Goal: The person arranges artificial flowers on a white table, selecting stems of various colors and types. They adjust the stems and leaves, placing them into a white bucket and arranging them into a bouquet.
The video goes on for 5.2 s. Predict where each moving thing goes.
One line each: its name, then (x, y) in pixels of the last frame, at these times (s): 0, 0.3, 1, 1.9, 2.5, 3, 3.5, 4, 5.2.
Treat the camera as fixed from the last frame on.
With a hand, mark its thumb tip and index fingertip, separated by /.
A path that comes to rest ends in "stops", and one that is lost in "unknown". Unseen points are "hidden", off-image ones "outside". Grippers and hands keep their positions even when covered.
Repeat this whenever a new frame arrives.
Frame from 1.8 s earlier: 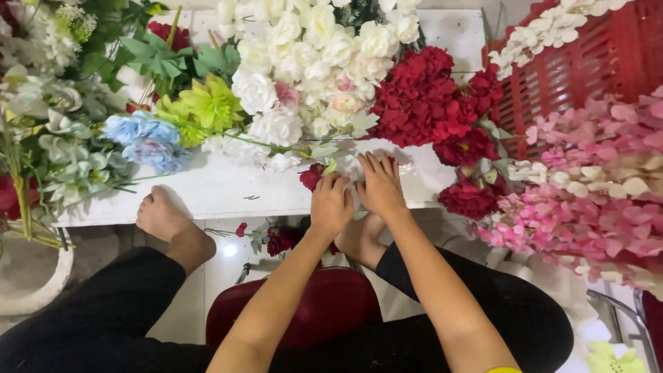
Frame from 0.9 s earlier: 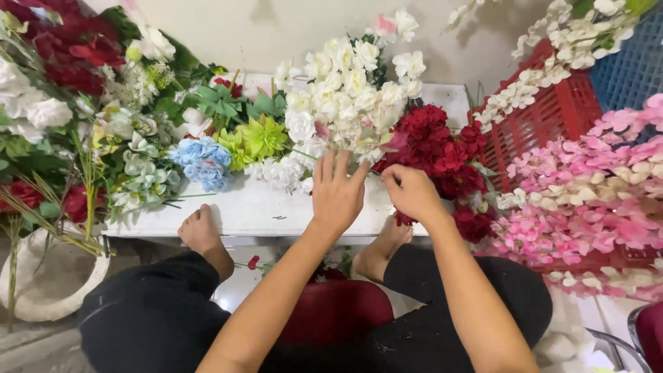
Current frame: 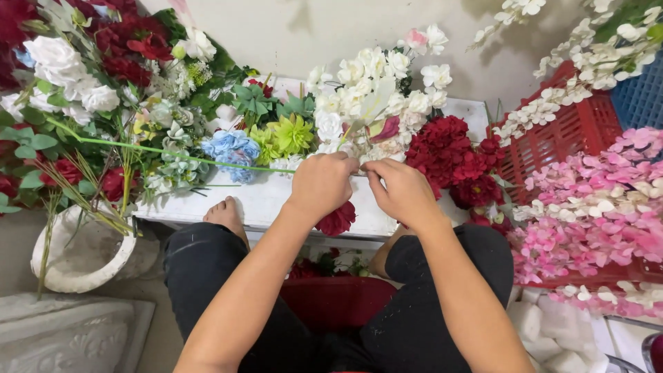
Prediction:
red flower spray with long green stem: (342, 166) (343, 168) (346, 166) (353, 170) (354, 168) (371, 159) (372, 164) (375, 168) (377, 167)
left hand: (342, 174)/(350, 177) (342, 168)/(349, 177) (355, 165)/(355, 166) (365, 175)/(361, 180) (365, 189)/(363, 192) (374, 165)/(371, 154) (368, 164)/(368, 163) (369, 174)/(372, 173) (374, 170)/(374, 168)
right hand: (372, 173)/(362, 170) (375, 171)/(368, 173) (395, 177)/(388, 170) (382, 184)/(381, 193) (375, 167)/(371, 164) (428, 136)/(411, 148) (396, 145)/(393, 149) (381, 149)/(377, 153) (395, 143)/(394, 149)

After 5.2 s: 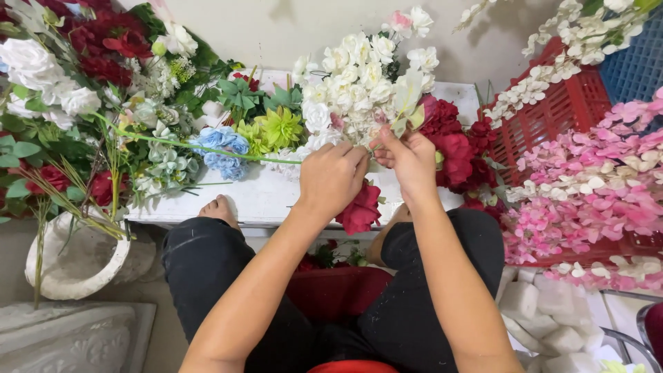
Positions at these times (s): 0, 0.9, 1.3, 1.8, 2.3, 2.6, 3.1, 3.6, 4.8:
red flower spray with long green stem: (368, 155) (358, 152) (360, 156) (358, 145) (357, 141) (361, 142) (361, 142) (365, 131) (365, 145)
left hand: (363, 158)/(363, 156) (353, 152)/(350, 154) (354, 148)/(350, 152) (348, 148)/(343, 145) (338, 133)/(330, 121) (357, 143)/(337, 121) (349, 144)/(352, 135) (342, 137)/(345, 126) (345, 144)/(350, 137)
right hand: (382, 129)/(382, 136) (369, 146)/(364, 144) (366, 144)/(370, 146) (384, 131)/(377, 126) (342, 177)/(358, 149) (375, 147)/(382, 144) (372, 153)/(367, 148) (376, 148)/(375, 131) (387, 164)/(381, 165)

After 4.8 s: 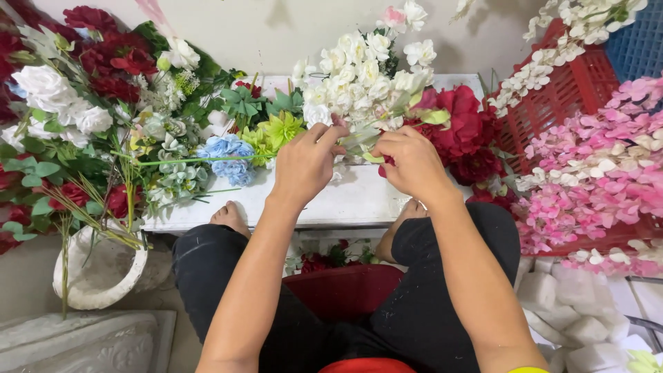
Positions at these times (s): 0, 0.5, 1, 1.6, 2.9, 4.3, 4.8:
red flower spray with long green stem: (363, 143) (363, 142) (355, 157) (343, 168) (362, 168) (377, 160) (372, 154)
left hand: (342, 144)/(346, 136) (339, 150)/(334, 154) (345, 153)/(342, 158) (312, 115)/(311, 104) (371, 162)/(376, 172) (377, 151)/(390, 169) (369, 145)/(381, 163)
right hand: (386, 161)/(380, 162) (396, 149)/(395, 127) (367, 158)/(363, 151) (344, 176)/(342, 165) (376, 138)/(378, 140) (383, 144)/(386, 143) (378, 139)/(373, 134)

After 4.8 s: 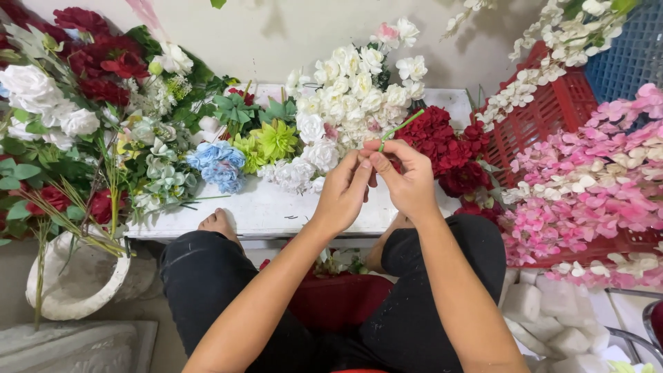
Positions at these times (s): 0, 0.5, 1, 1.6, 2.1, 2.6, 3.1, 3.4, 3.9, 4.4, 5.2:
red flower spray with long green stem: (367, 166) (358, 178) (339, 198) (338, 192) (358, 197) (366, 208) (347, 179) (344, 198) (360, 180) (353, 187) (444, 203)
left hand: (365, 157)/(376, 176) (378, 165)/(383, 176) (385, 177)/(389, 190) (368, 164)/(371, 184) (372, 165)/(378, 188) (375, 166)/(380, 191) (352, 144)/(366, 154) (358, 142)/(369, 133) (358, 201)/(359, 186) (362, 164)/(359, 154) (438, 292)/(439, 218)
right hand: (373, 152)/(368, 147) (399, 145)/(382, 150) (408, 145)/(388, 164) (414, 142)/(388, 143) (394, 149)/(395, 144) (391, 149)/(395, 144) (361, 187)/(349, 174) (342, 178)/(338, 178) (397, 143)/(392, 127) (344, 213)/(364, 192) (452, 180)/(449, 186)

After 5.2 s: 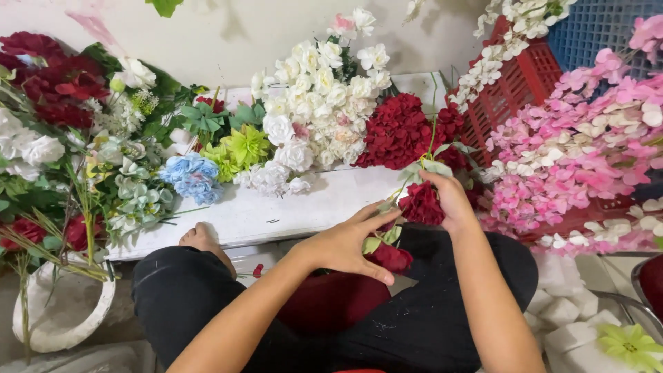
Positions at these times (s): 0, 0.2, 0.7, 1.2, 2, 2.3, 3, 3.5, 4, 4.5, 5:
red flower spray with long green stem: (414, 192) (432, 189) (466, 156) (467, 170) (467, 167) (467, 167) (467, 167) hidden hidden hidden hidden
light blue flower bunch: (192, 177) (192, 177) (192, 177) (192, 177) (192, 177) (192, 177) (192, 177) (185, 176) (225, 181) (221, 183) (232, 181)
left hand: (398, 286)/(401, 209) (421, 259)/(427, 210) (462, 200)/(471, 178) (473, 189)/(462, 155) (427, 163)/(412, 134) (366, 157)/(349, 130) (215, 170)/(196, 154) (156, 187)/(146, 181) (157, 187)/(155, 180) (190, 150)/(181, 145) (235, 160)/(228, 152)
right hand: (415, 168)/(414, 174) (438, 164)/(439, 166) (495, 125)/(490, 127) (481, 185)/(484, 160) (436, 168)/(438, 140) (375, 165)/(371, 136) (227, 178)/(213, 151) (178, 188)/(163, 175) (213, 186)/(214, 173) (206, 177)/(205, 162) (199, 146)/(199, 132)

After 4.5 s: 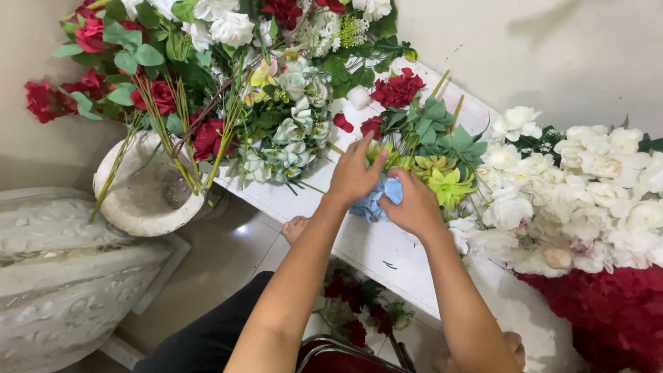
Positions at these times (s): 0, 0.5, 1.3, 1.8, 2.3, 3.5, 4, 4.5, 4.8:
light blue flower bunch: (375, 197) (383, 197) (388, 201) (390, 203) (372, 197) stops
small bunch of red flower heads: (398, 89) (398, 89) (390, 94) (393, 90) (376, 127) (350, 141) (313, 209) (184, 249) (179, 241)
left hand: (385, 153)/(373, 132) (415, 191)/(408, 170) (408, 193)/(400, 179) (407, 195)/(388, 154) (391, 164)/(352, 116) (345, 145)/(340, 132) (296, 261)/(278, 228) (139, 292)/(135, 279) (126, 292)/(118, 270)
right hand: (380, 199)/(388, 176) (376, 132)/(385, 113) (400, 96)/(398, 88) (400, 90)/(399, 87) (384, 105)/(377, 114) (356, 136)/(360, 130) (318, 235)/(335, 194) (179, 308)/(162, 268) (173, 285)/(166, 251)

